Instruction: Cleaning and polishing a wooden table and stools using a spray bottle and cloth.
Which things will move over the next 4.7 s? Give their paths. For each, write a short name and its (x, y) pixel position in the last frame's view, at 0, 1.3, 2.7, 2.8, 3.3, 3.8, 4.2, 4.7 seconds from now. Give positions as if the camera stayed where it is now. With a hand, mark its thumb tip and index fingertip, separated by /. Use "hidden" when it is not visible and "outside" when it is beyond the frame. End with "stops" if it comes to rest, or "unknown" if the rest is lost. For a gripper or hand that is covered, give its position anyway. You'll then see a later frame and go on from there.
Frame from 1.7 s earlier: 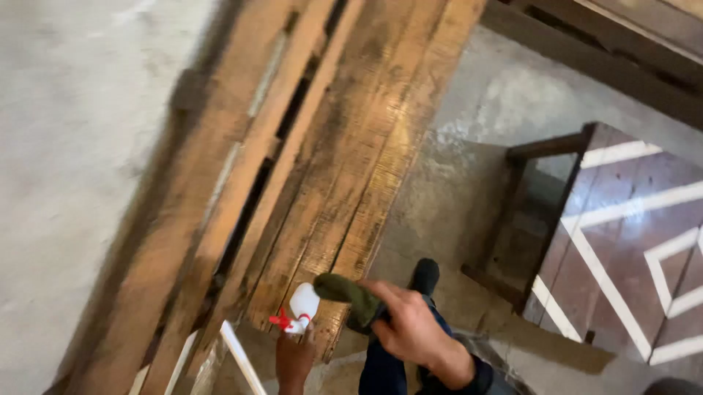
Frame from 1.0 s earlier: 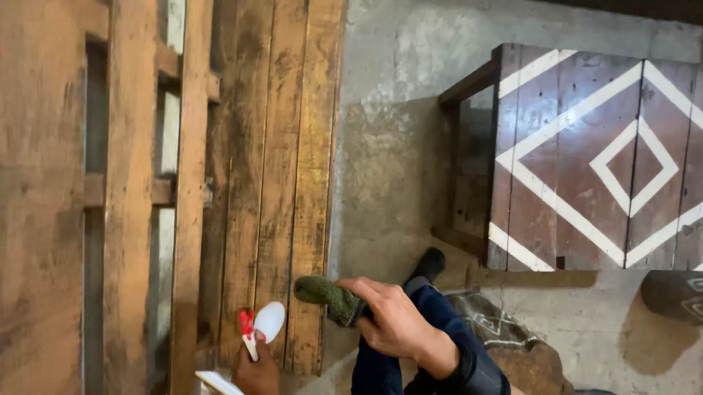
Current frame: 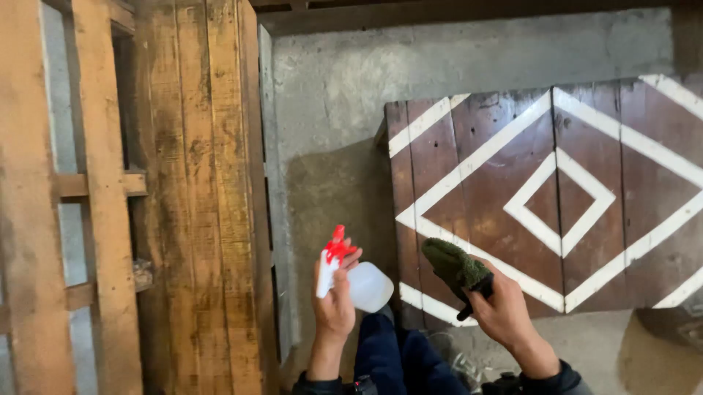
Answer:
white spray bottle with red nozzle: (354, 279) (436, 201) (562, 143) (572, 142) (607, 136) (588, 138) (545, 149) (428, 220)
green cloth with black trim: (458, 271) (555, 194) (586, 206) (587, 204) (591, 211) (588, 209) (586, 209) (559, 214)
left hand: (335, 267)/(334, 241) (437, 177)/(423, 177) (588, 150)/(558, 131) (595, 150)/(568, 129) (629, 143)/(602, 129) (608, 140)/(583, 130) (565, 160)/(546, 137) (443, 217)/(423, 208)
right hand: (467, 286)/(463, 258) (563, 199)/(560, 189) (593, 211)/(591, 203) (594, 210)/(592, 202) (598, 217)/(597, 209) (594, 215)/(592, 206) (593, 216)/(591, 207) (566, 220)/(565, 208)

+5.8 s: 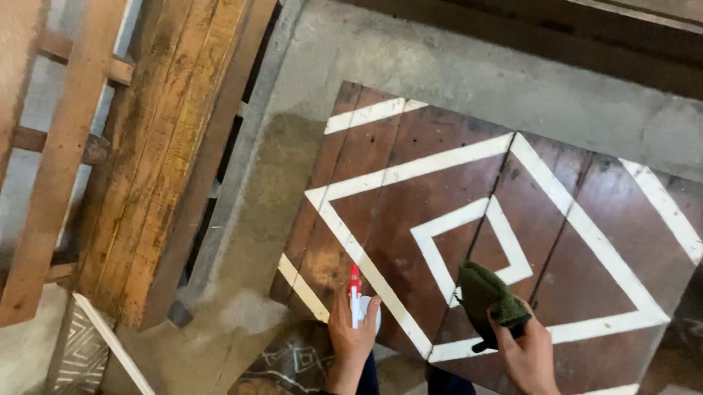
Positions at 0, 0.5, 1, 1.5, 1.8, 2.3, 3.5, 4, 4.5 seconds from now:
white spray bottle with red nozzle: (360, 307) (472, 346) (535, 364) (582, 377) (557, 369) (411, 352) outside outside outside
green cloth with black trim: (491, 301) (603, 333) (658, 365) outside outside (618, 351) (534, 385) outside outside
left hand: (379, 298)/(355, 281) (490, 335)/(473, 330) (560, 367)/(537, 348) outside/(584, 359) (591, 389)/(565, 352) (414, 329)/(399, 328) outside/(428, 390) outside outside
right hand: (494, 314)/(501, 300) (607, 346)/(614, 338) (662, 375)/(665, 376) outside outside (625, 364)/(632, 366) outside/(544, 386) outside outside

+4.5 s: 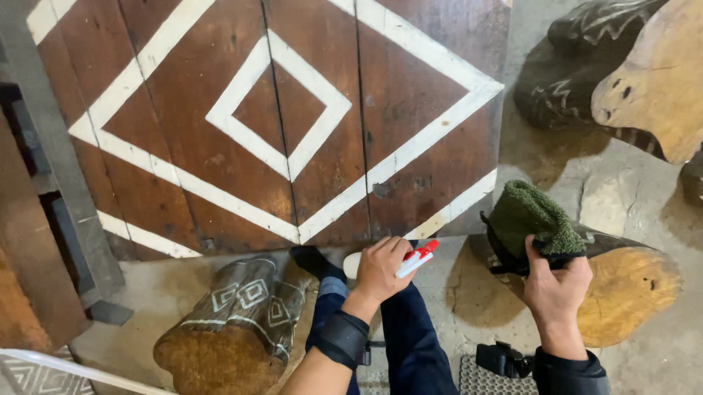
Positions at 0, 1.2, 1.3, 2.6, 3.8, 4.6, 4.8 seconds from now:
white spray bottle with red nozzle: (409, 262) (163, 338) (155, 356) (170, 356) hidden hidden hidden
green cloth with black trim: (531, 225) (371, 215) (339, 218) (243, 215) (86, 154) (15, 37) outside
left hand: (419, 262)/(409, 252) (154, 341)/(138, 331) (141, 363)/(128, 358) (181, 354)/(185, 368) (18, 176)/(29, 173) outside outside
right hand: (533, 239)/(542, 231) (372, 228)/(387, 218) (342, 231)/(356, 221) (245, 228)/(255, 211) (135, 159)/(140, 146) (73, 40)/(67, 16) (66, 31)/(60, 5)

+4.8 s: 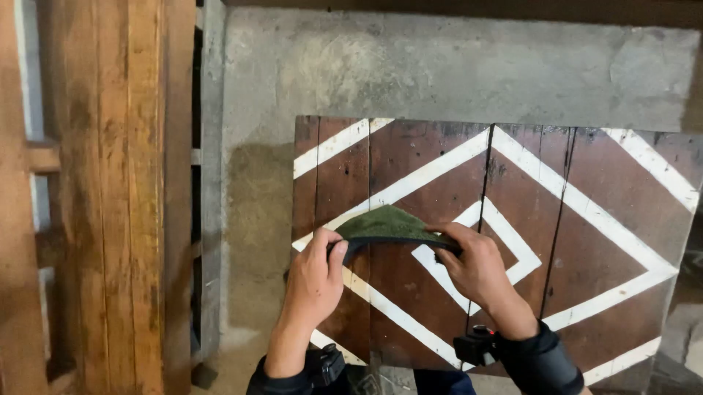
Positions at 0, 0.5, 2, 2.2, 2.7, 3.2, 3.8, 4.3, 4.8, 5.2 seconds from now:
green cloth with black trim: (389, 230) (357, 257) (339, 148) (335, 126) (331, 132) (336, 221) (338, 293) (351, 240) (382, 119) (383, 113)
left hand: (342, 240)/(334, 237) (297, 255)/(294, 256) (328, 159)/(315, 129) (326, 135)/(312, 105) (324, 148)/(311, 118) (331, 241)/(318, 212) (332, 312)/(315, 287) (343, 250)/(327, 220) (375, 134)/(360, 100) (375, 127)/(361, 94)
right hand: (436, 246)/(431, 223) (421, 268)/(422, 267) (333, 154)/(348, 126) (330, 130)/(344, 102) (330, 143)/(342, 116) (334, 233)/(347, 207) (339, 306)/(348, 281) (351, 242)/(362, 218) (382, 122)/(394, 94) (382, 114)/(395, 87)

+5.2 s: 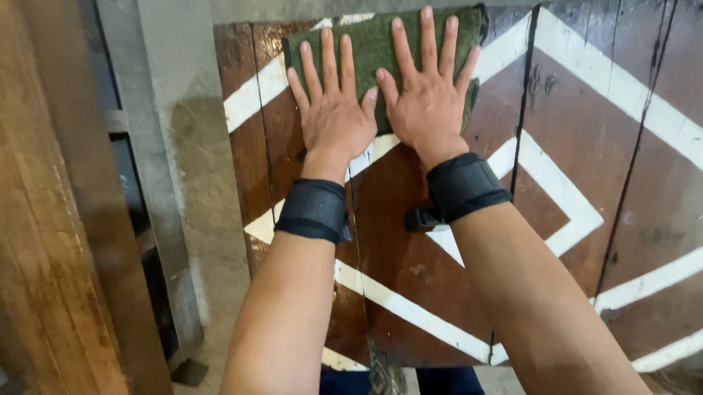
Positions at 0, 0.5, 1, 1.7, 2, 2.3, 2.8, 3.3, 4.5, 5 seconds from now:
green cloth with black trim: (382, 68) (396, 114) (427, 278) (438, 327) (453, 311) (465, 191) (462, 87) (470, 98) (500, 274) (475, 337)
left hand: (373, 92)/(343, 40) (391, 140)/(359, 88) (418, 300)/(392, 263) (434, 349)/(407, 316) (446, 335)/(410, 289) (456, 215)/(425, 167) (455, 112)/(424, 60) (463, 125)/(428, 77) (500, 305)/(477, 267) (475, 372)/(454, 333)
right hand: (382, 70)/(398, 21) (397, 127)/(415, 74) (427, 294)/(446, 255) (444, 343)/(459, 307) (459, 313)/(477, 276) (473, 194)/(495, 148) (467, 84)/(494, 27) (471, 100)/(500, 44) (506, 294)/(517, 251) (474, 351)/(485, 312)

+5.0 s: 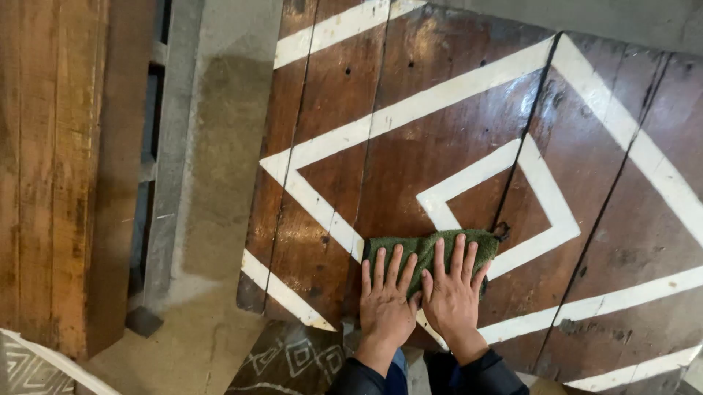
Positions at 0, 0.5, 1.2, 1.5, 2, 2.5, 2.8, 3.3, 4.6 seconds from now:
green cloth with black trim: (428, 261) (361, 288) (275, 256) (286, 252) (407, 282) (461, 266) (502, 185) (523, 80) (521, 111)
left hand: (422, 292)/(412, 253) (363, 320)/(344, 283) (301, 285)/(256, 271) (317, 287)/(268, 271) (420, 319)/(390, 278) (454, 304)/(446, 255) (485, 214)/(486, 172) (506, 106)/(505, 72) (509, 140)/(507, 100)
right hand: (425, 273)/(441, 241) (361, 306)/(359, 275) (263, 276)/(243, 251) (281, 277)/(261, 250) (415, 304)/(414, 273) (457, 281)/(481, 259) (496, 190)/(529, 168) (516, 87)/(547, 58) (522, 132)/(540, 98)

